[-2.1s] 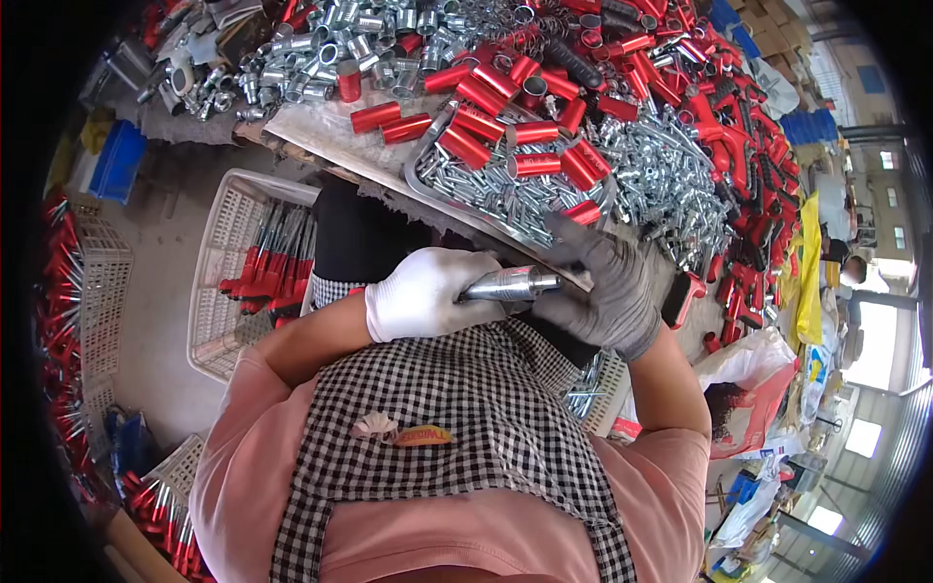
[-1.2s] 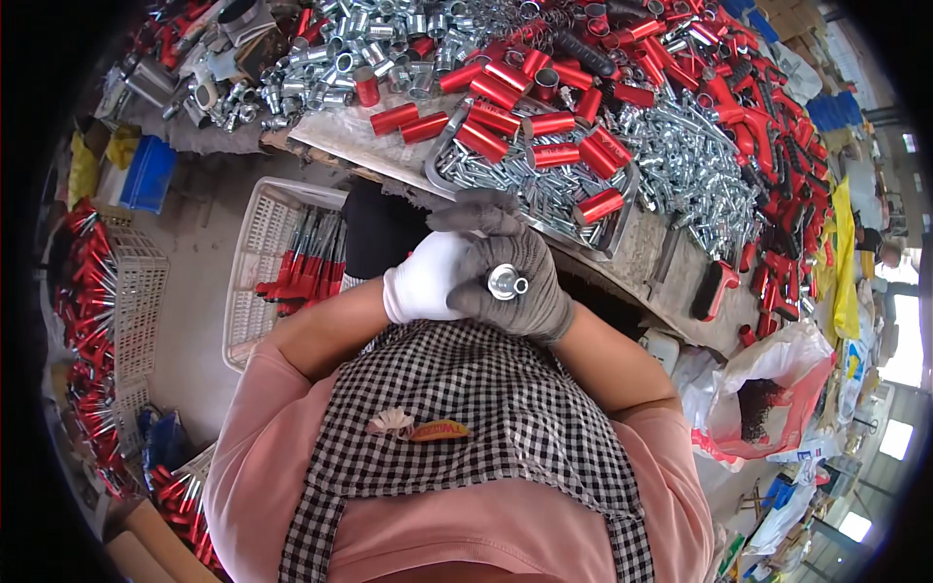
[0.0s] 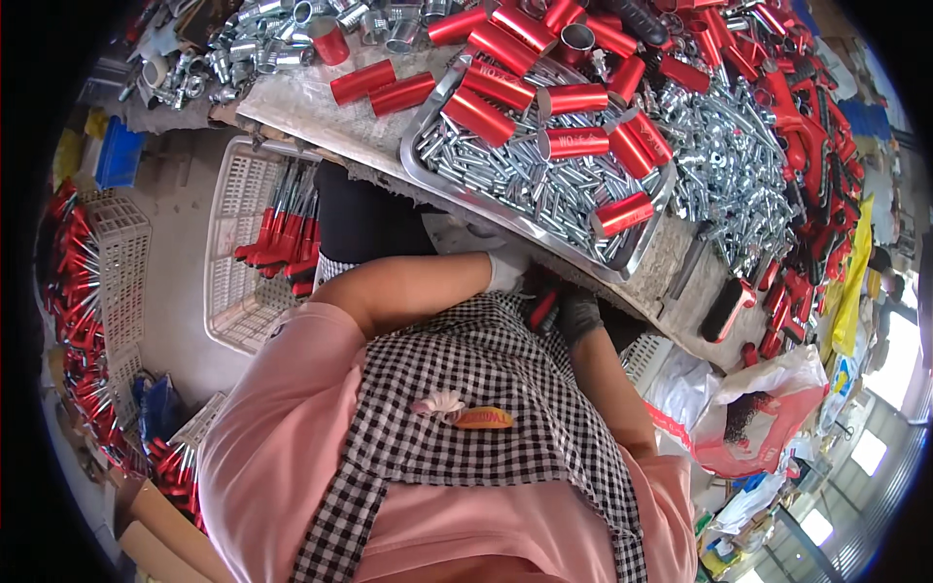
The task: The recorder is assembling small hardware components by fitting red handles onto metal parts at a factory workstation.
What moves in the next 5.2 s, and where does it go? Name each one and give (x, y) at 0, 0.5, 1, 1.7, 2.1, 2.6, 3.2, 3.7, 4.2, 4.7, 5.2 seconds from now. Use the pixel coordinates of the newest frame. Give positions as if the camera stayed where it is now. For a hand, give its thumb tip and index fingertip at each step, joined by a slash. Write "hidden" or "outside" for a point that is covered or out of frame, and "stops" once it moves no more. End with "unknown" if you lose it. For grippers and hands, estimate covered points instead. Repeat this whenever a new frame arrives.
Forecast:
red-handled tool with steel barrel: (542, 308) (511, 280) (509, 280) (505, 280) (391, 262) (302, 286) (263, 241) hidden hidden hidden hidden
stepped steel piston rod: hidden hidden hidden hidden hidden hidden hidden hidden (773, 142) (667, 233) (661, 223)
left hand: (548, 243)/(564, 250) (528, 248)/(538, 252) (513, 267)/(519, 260) (423, 183)/(449, 180) (235, 206)/(272, 220) (302, 273)/(310, 284) (282, 254)/(269, 247) (373, 220)/(378, 213) (504, 246)/(515, 234) (483, 43)/(473, 31) (598, 1)/outside
right hand: (562, 253)/(552, 243) (544, 250)/(534, 235) (530, 228)/(523, 206) (553, 325)/(535, 300) (468, 257)/(434, 257) (445, 281)/(429, 261) (470, 279)/(459, 264) (682, 112)/(695, 92) (809, 159)/(804, 140) (633, 243)/(638, 221) (633, 238)/(645, 206)

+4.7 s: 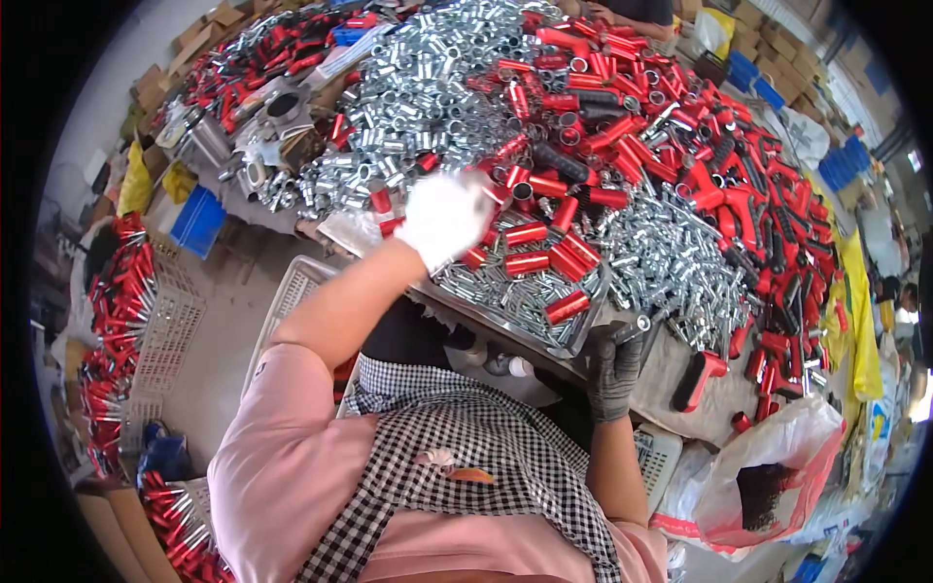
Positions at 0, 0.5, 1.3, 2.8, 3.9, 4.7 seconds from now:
stepped steel piston rod: (630, 331) (624, 324) (582, 314) (560, 362) (591, 351) (589, 343)
slotted steel tube: (684, 118) (684, 118) (666, 131) (547, 330) (573, 316) (569, 310)
left hand: (482, 203)/(477, 194) (547, 164)/(545, 157) (653, 143)/(647, 134) (525, 338)/(532, 326) (438, 154)/(440, 143) (467, 167)/(476, 156)
right hand: (601, 342)/(606, 326) (601, 338)/(611, 314) (581, 337)/(588, 315) (541, 370)/(557, 340) (593, 369)/(589, 335) (586, 344)/(581, 326)

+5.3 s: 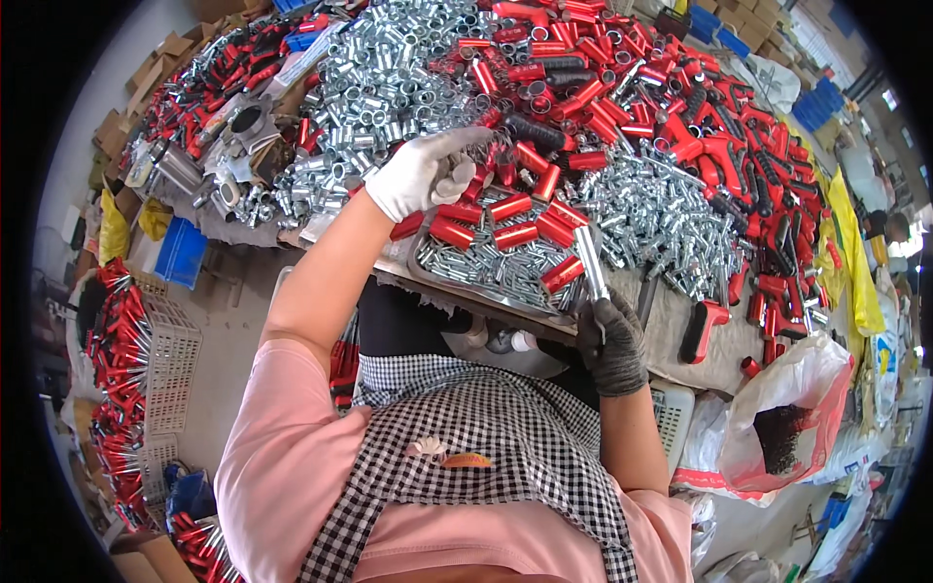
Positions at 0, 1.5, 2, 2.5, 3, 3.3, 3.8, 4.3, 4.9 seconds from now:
stepped steel piston rod: (599, 291) (582, 244) (591, 242) (586, 248) (596, 249) (605, 244) (609, 248) (611, 252) (610, 257)
slotted steel tube: (590, 261) (571, 209) (582, 201) (588, 203) (597, 207) (615, 205) (624, 210) (629, 214) (634, 221)
dark coil spring: (484, 152) (534, 221) (529, 220) (539, 210) (529, 209) (535, 219) (530, 225) (548, 241) (544, 245)
left hand: (465, 149)/(495, 141) (540, 247)/(542, 193) (543, 240)/(544, 220) (541, 219)/(541, 208) (536, 221)/(531, 226) (542, 232)/(543, 215) (538, 238)/(534, 209) (544, 230)/(551, 237) (542, 253)/(544, 228)
right hand: (600, 299)/(585, 294) (563, 253)/(568, 220) (586, 239)/(574, 225) (577, 240)/(574, 224) (564, 248)/(585, 226) (577, 240)/(595, 223) (583, 243)/(597, 226) (593, 245)/(601, 230) (598, 242)/(602, 232)

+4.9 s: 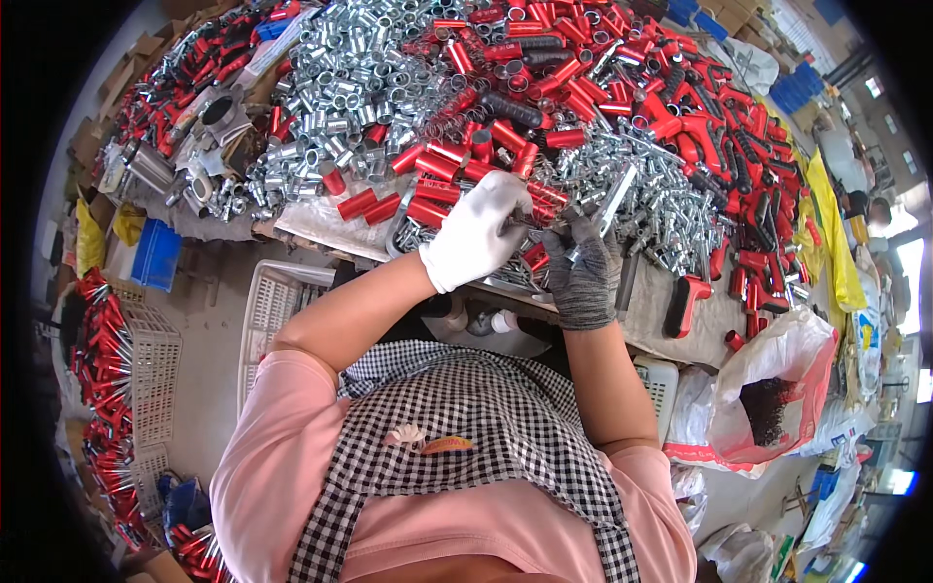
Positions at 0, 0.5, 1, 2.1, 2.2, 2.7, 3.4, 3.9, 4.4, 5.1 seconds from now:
stepped steel piston rod: (592, 233) (580, 240) (582, 245) (583, 243) (578, 242) (600, 269) (580, 272) (582, 218) (578, 300) (553, 312)
slotted steel tube: (615, 197) (597, 199) (599, 211) (594, 214) (586, 214) (611, 247) (588, 236) (579, 181) (542, 284) (538, 292)
dark coil spring: (525, 223) (520, 237) (529, 243) (525, 211) (522, 199) (511, 234) (493, 252) (448, 213) (464, 258) hidden
left hand: (523, 231)/(525, 206) (499, 208)/(520, 243) (529, 266)/(527, 212) (532, 232)/(523, 162) (535, 229)/(524, 169) (524, 238)/(524, 239) (505, 261)/(505, 248) (454, 193)/(460, 181) (469, 282)/(483, 247) (534, 311)/(523, 302)
right hand: (579, 219)/(583, 209) (588, 218)/(572, 206) (585, 224)/(574, 215) (572, 230)/(566, 227) (561, 235)/(561, 227) (571, 262)/(595, 240) (545, 276)/(562, 254) (555, 222)/(568, 210) (568, 317)/(573, 280) (522, 331)/(536, 274)

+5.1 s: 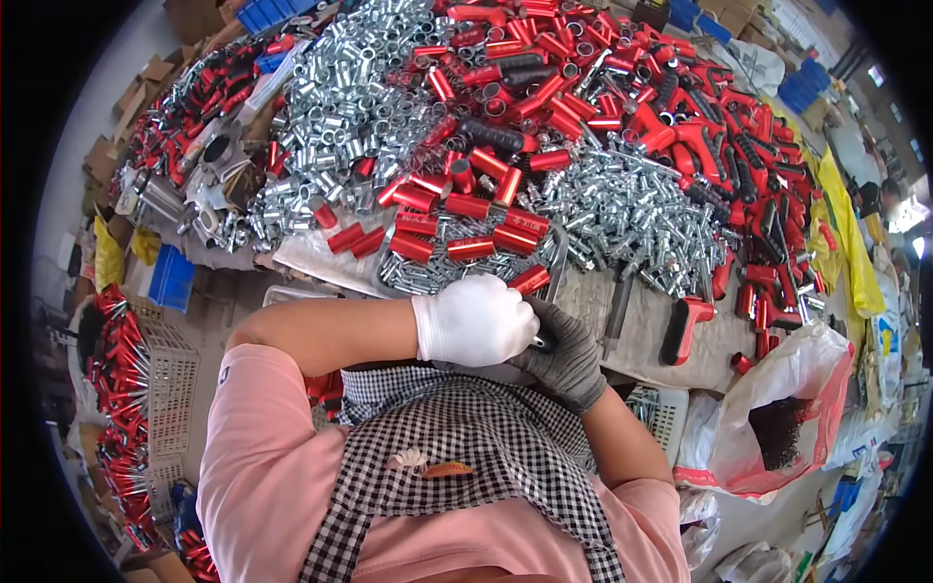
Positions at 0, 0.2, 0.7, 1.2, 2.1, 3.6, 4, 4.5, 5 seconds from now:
stepped steel piston rod: (536, 340) (557, 303) (581, 248) (572, 241) (652, 335) (640, 317) (634, 311) stops
slotted steel tube: (519, 321) (535, 277) hidden hidden hidden hidden hidden hidden hidden
slotted steel tube: (595, 67) (595, 67) (595, 67) (596, 57) (588, 311) (590, 312) (592, 311) (589, 308) (598, 305)
left hand: (514, 340)/(503, 331) (532, 309)/(523, 281) (591, 119)/(583, 103) (590, 69)/(579, 69) (569, 329)/(573, 306) (569, 349)/(554, 344) (567, 349)/(558, 337) (567, 344)/(560, 329) (573, 349)/(568, 334)
right hand: (503, 360)/(519, 301) (526, 325)/(537, 279) (563, 288)/(562, 275) (550, 288)/(553, 276) (658, 338)/(647, 325) (651, 341)/(664, 328) (607, 338)/(620, 319) (608, 339)/(627, 312) (611, 331)/(634, 309)

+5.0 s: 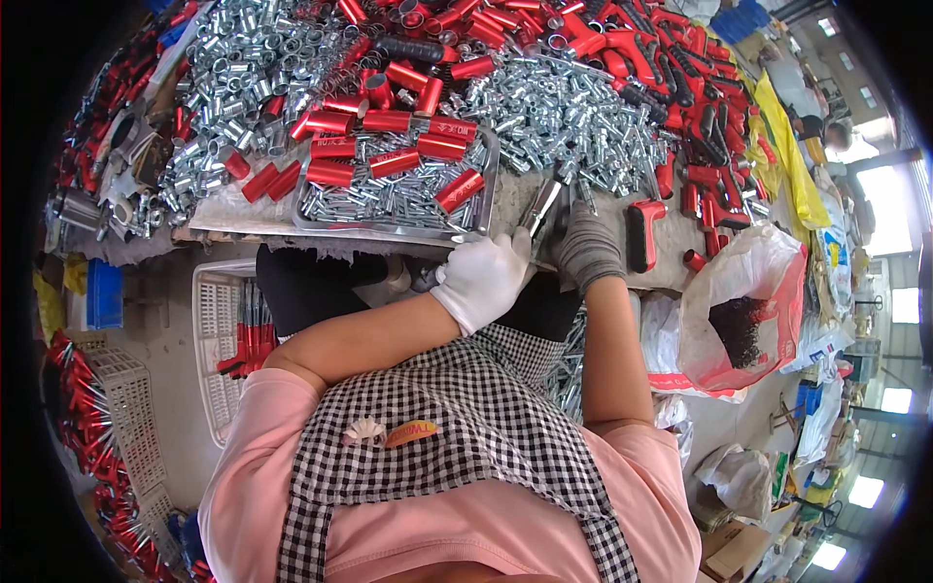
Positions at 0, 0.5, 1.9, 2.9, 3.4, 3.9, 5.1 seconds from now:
stepped steel piston rod: (585, 192) (585, 192) (585, 192) (585, 192) (585, 192) (585, 192) (605, 215)
slotted steel tube: (541, 208) (533, 207) (536, 216) (540, 207) (535, 212) (540, 195) (442, 167)
flat dark metal file: (560, 208) (562, 206) (610, 238) (534, 230) (601, 219) (587, 226) (545, 208)
left hand: (519, 260)/(511, 245) (523, 259)/(510, 243) (531, 265)/(512, 252) (529, 260)/(511, 251) (530, 258)/(511, 249) (542, 250)/(524, 204) (418, 225)/(438, 186)
right hand: (556, 240)/(577, 215) (555, 231)/(575, 216) (581, 284)/(590, 260) (554, 272)/(554, 254) (562, 265)/(566, 248) (582, 261)/(595, 232) (598, 244)/(608, 225)

